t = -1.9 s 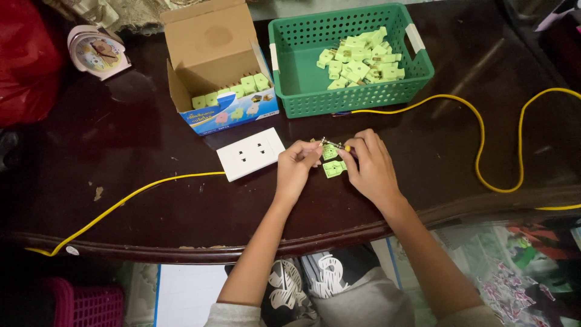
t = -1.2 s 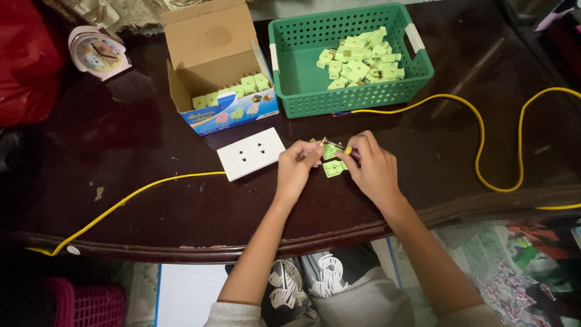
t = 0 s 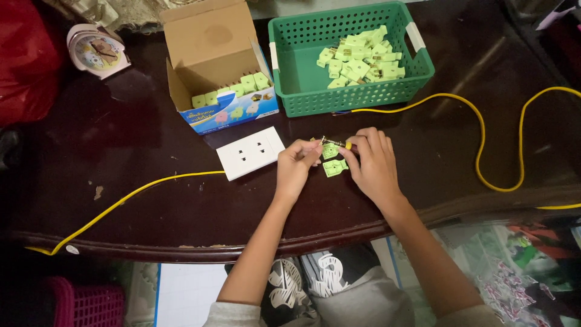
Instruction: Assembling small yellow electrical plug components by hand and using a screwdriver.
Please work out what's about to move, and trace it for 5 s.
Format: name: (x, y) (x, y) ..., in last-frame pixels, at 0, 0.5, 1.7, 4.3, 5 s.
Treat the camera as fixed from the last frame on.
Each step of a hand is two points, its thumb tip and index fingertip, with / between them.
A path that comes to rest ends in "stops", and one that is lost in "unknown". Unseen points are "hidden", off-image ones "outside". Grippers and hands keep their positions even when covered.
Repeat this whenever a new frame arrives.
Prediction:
red and yellow screwdriver: (349, 145) (349, 150) (360, 131) (349, 120) (349, 120)
right hand: (339, 149)/(351, 146) (339, 153)/(352, 147) (351, 136)/(359, 129) unknown

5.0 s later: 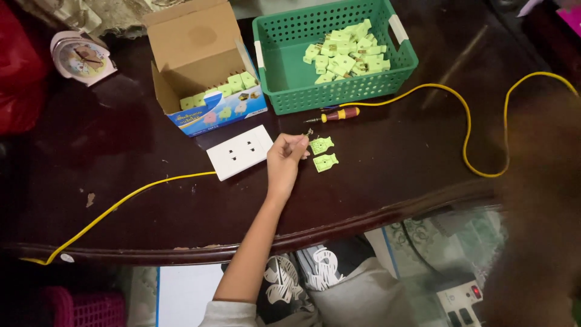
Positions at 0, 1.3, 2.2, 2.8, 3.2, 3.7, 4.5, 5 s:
yellow cable with stripped end: (469, 123) (473, 133) stops
brass plug prong: (309, 133) (313, 137) (309, 138) (309, 137) (310, 137) (314, 139) (316, 142) (311, 150)
left hand: (306, 139)/(305, 142) (309, 142)/(306, 131) (308, 142)/(306, 132) (307, 141)/(305, 135) (308, 141)/(306, 135) (299, 141)/(301, 134) (288, 141)/(292, 144) (301, 142)/(302, 145)
right hand: (470, 118)/(495, 112) (356, 110)/(350, 109) (330, 137)/(330, 137) (330, 140)/(328, 142) (329, 140)/(329, 142) (334, 137)/(334, 138) (334, 140)/(334, 143) (332, 141)/(334, 146)

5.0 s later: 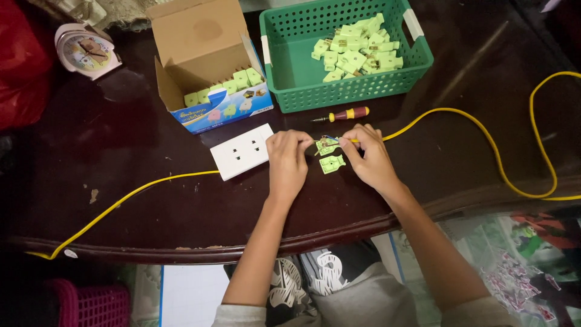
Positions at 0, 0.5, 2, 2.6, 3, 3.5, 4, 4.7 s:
left hand: (309, 141)/(310, 144) (308, 137)/(307, 134) (308, 141)/(312, 138) (306, 149)/(314, 149) (303, 150)/(312, 149) (306, 151)/(314, 153) (301, 148)/(311, 152) (305, 156)/(313, 158)
right hand: (341, 141)/(343, 146) (343, 138)/(345, 143) (339, 144)/(340, 146) (337, 143)/(339, 143) (336, 144)/(335, 139) (335, 146)/(335, 143) stops

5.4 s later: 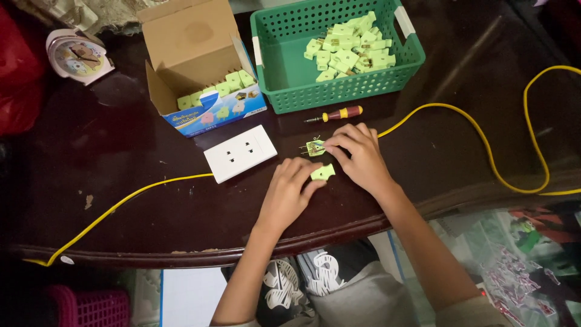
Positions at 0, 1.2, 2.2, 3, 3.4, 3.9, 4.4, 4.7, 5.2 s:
yellow-green plug base half: (315, 148) (321, 148) (319, 148) (337, 125) (334, 125) (329, 128) stops
yellow-green plug cover half: (322, 173) (323, 147) (319, 144) (337, 124) (334, 123) (329, 127) stops
left hand: (323, 182)/(322, 169) (320, 156)/(317, 144) (317, 151)/(315, 141) (314, 137)/(309, 133) (313, 136)/(309, 138) (325, 130)/(320, 130) (326, 131)/(317, 120) stops
right hand: (329, 148)/(327, 148) (333, 148)/(328, 144) (324, 153)/(321, 146) (340, 129)/(339, 134) (339, 128)/(336, 130) (337, 131)/(329, 129) stops

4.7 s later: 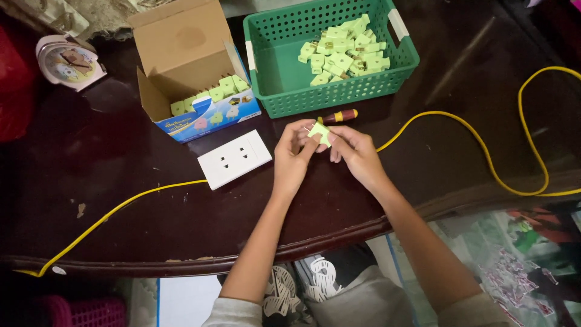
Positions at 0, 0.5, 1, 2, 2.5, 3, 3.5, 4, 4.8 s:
yellow-green plug base half: (320, 134) (320, 134) (323, 133) (323, 134) (323, 135) (317, 138) (319, 138) (324, 132) (309, 126)
yellow-green plug cover half: (320, 133) (320, 133) (323, 132) (323, 132) (323, 133) (319, 134) (319, 137) (324, 131) (310, 126)
left hand: (318, 137)/(313, 121) (320, 134)/(313, 122) (313, 132)/(307, 124) (313, 156)/(301, 154) (322, 147)/(311, 150) (323, 140)/(311, 134) (322, 141)/(312, 118) (320, 140)/(316, 118) (316, 136)/(309, 124)
right hand: (330, 136)/(321, 131) (330, 135)/(321, 131) (331, 136)/(325, 128) (332, 136)/(329, 128) (332, 137)/(328, 130) (330, 140)/(322, 133) (332, 141)/(325, 134) (336, 133)/(329, 126) (313, 146)/(312, 135)

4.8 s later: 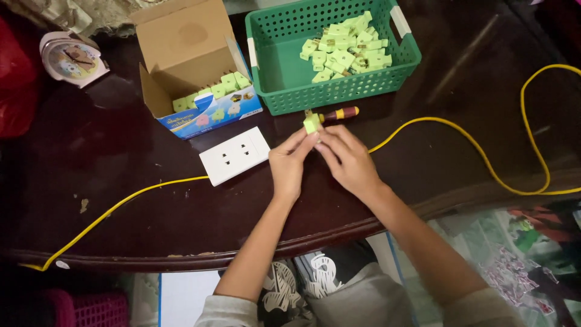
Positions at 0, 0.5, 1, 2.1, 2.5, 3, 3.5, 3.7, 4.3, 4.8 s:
red and yellow screwdriver: (333, 115) (333, 115) (333, 115) (333, 116) (333, 117) (332, 132) (332, 135) (334, 135) (335, 138) (332, 134)
yellow-green plug base half: (312, 124) (300, 125) (300, 126) (310, 128) (305, 127) (304, 126) (306, 126) stops
yellow-green plug cover half: (313, 124) (300, 125) (300, 126) (310, 128) (305, 127) (305, 126) (308, 126) stops
left hand: (319, 135)/(312, 122) (298, 132)/(298, 124) (298, 129)/(304, 124) (306, 130)/(314, 126) (303, 130)/(308, 126) (303, 131)/(305, 127) (306, 133)/(306, 131) stops
right hand: (316, 145)/(315, 134) (320, 142)/(318, 137) (318, 138)/(316, 140) (332, 124)/(334, 112) (338, 124)/(336, 118) (335, 134)/(334, 132) (330, 139)/(331, 131) (330, 139)/(330, 130) (324, 143)/(335, 132) (331, 134)/(333, 129)

